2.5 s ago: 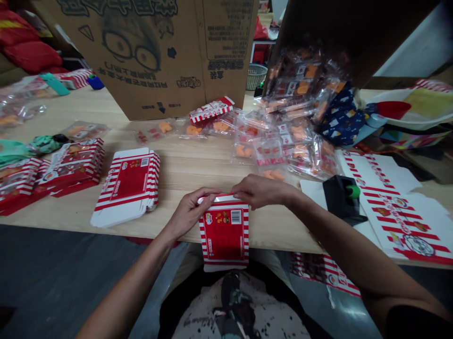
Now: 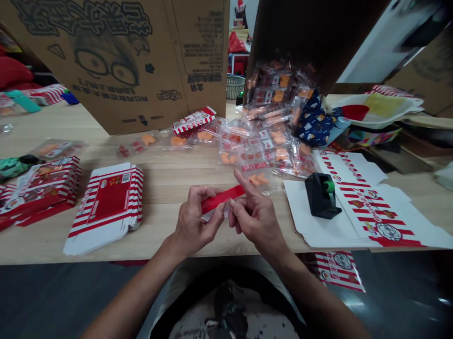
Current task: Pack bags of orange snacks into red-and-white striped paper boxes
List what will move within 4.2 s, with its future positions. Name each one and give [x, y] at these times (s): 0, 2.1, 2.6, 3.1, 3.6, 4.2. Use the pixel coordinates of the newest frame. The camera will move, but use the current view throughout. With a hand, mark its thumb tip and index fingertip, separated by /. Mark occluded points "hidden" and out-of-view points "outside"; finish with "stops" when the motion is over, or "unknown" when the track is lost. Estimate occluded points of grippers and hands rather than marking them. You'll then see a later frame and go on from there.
red-and-white striped paper box: [223, 202] [205, 225] [213, 231] [213, 252] [210, 254] [208, 256]
clear bag of orange snacks: [255, 166] hidden [226, 141] [213, 173] [210, 185] hidden
left hand: [222, 208]/[214, 197] [212, 190]/[209, 191] [199, 186]/[202, 185] [195, 204]/[194, 207] [191, 210]/[186, 212] unknown

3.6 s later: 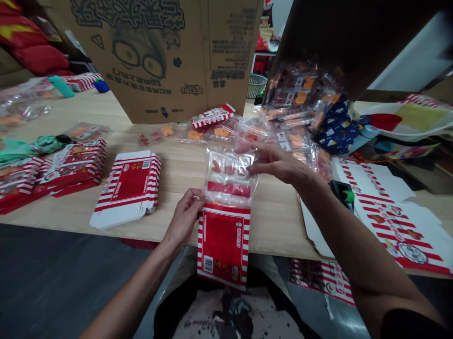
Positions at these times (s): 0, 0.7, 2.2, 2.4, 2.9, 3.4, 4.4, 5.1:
red-and-white striped paper box: [224, 243] [219, 246] [207, 187] [208, 185] [208, 185] [206, 184] [209, 192] [266, 192]
clear bag of orange snacks: [230, 177] hidden [210, 177] [211, 178] [208, 171] [207, 174] hidden hidden
right hand: [241, 179]/[236, 163] [233, 209]/[232, 212] [238, 188]/[229, 181] [238, 185]/[235, 189] [237, 182]/[234, 165] [233, 177]/[227, 161] [241, 190]/[228, 190] [359, 196]/[354, 192]

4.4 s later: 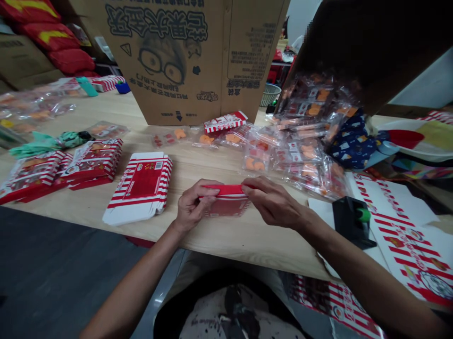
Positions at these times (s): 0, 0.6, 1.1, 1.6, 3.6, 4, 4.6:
red-and-white striped paper box: [228, 201] [264, 205] [270, 207] [261, 189] [57, 130] [80, 157] [84, 152]
red-and-white striped paper box: [141, 184] [141, 184] [141, 184] [141, 184] [141, 184] [141, 184] [151, 172]
left hand: [215, 198]/[220, 196] [258, 190]/[274, 182] [268, 195]/[282, 189] [260, 183]/[264, 183] [42, 143]/[38, 128] [91, 180]/[88, 168] [134, 178]/[127, 171]
right hand: [255, 200]/[243, 199] [381, 217]/[374, 212] [376, 229]/[376, 235] unknown

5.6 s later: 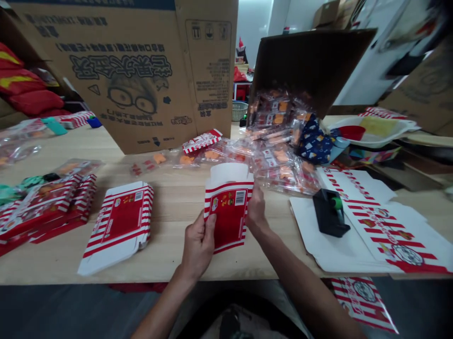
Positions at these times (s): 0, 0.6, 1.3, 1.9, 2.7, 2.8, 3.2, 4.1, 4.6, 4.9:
red-and-white striped paper box: [227, 210] [230, 219] [233, 250] [236, 256] [237, 266] [236, 268] [237, 243] [250, 208] stops
left hand: [216, 216]/[222, 218] [217, 222]/[221, 223] [218, 208]/[216, 199] [228, 218]/[230, 206] [225, 231]/[230, 230] [219, 236]/[226, 233] [233, 227]/[241, 219] [244, 200]/[247, 199] [239, 211]/[239, 198] [240, 213]/[249, 206]
right hand: [252, 179]/[243, 192] [256, 181]/[249, 186] [244, 210]/[240, 200] [245, 212]/[233, 208] [249, 230]/[248, 234] [252, 235]/[242, 235] [273, 223]/[263, 211] [341, 229]/[349, 238] [252, 208]/[253, 180] [246, 204]/[250, 182]

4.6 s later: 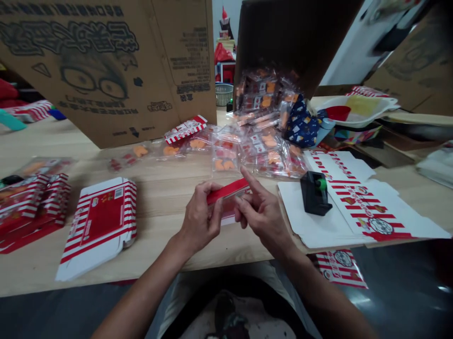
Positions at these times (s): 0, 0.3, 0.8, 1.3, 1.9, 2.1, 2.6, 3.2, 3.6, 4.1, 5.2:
red-and-white striped paper box: [228, 200] [229, 200] [221, 199] [204, 222] [213, 227] [211, 228] [198, 234] [201, 248] [215, 254] [218, 257] [219, 259]
clear bag of orange snacks: [225, 154] [225, 154] [225, 154] [225, 154] [225, 154] [223, 153] [221, 148] [234, 151] [217, 167] [221, 174] [205, 186]
left hand: [220, 202]/[219, 189] [221, 205]/[230, 197] [221, 187]/[220, 184] [182, 212]/[179, 203] [197, 232]/[190, 233] [208, 198]/[200, 198] [185, 194]/[187, 196] [178, 204]/[183, 209] [195, 211]/[200, 210] [192, 212]/[195, 206] [192, 216]/[193, 208]
right hand: [233, 199]/[234, 169] [227, 194]/[233, 171] [234, 206]/[249, 174] [229, 221]/[217, 210] [231, 185]/[222, 177] [224, 163]/[235, 149] [222, 165]/[229, 147] [245, 151]/[243, 143] [242, 166]/[242, 158] [237, 161]/[243, 157] [226, 201]/[223, 198]

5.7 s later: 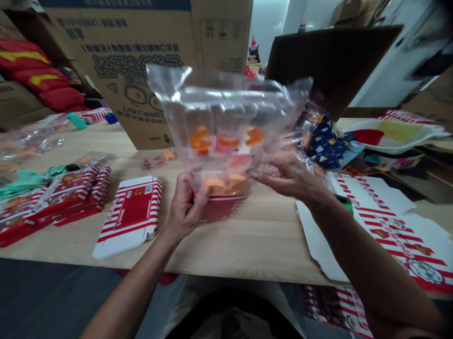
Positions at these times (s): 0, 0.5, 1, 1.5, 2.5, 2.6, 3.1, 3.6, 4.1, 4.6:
red-and-white striped paper box: [221, 202] [214, 206] [207, 210] [207, 209] [216, 196] [216, 197] [219, 190] [218, 196] [220, 200] [219, 201]
clear bag of orange snacks: [225, 135] [175, 160] [196, 186] [202, 197] [214, 187] [214, 186] [217, 177] [217, 181] [217, 185] [217, 189]
right hand: [249, 179]/[246, 181] [229, 166]/[202, 134] [230, 181]/[215, 181] [234, 200]/[219, 195] [241, 198]/[228, 195] [242, 195]/[229, 191] [243, 184]/[234, 175] unknown

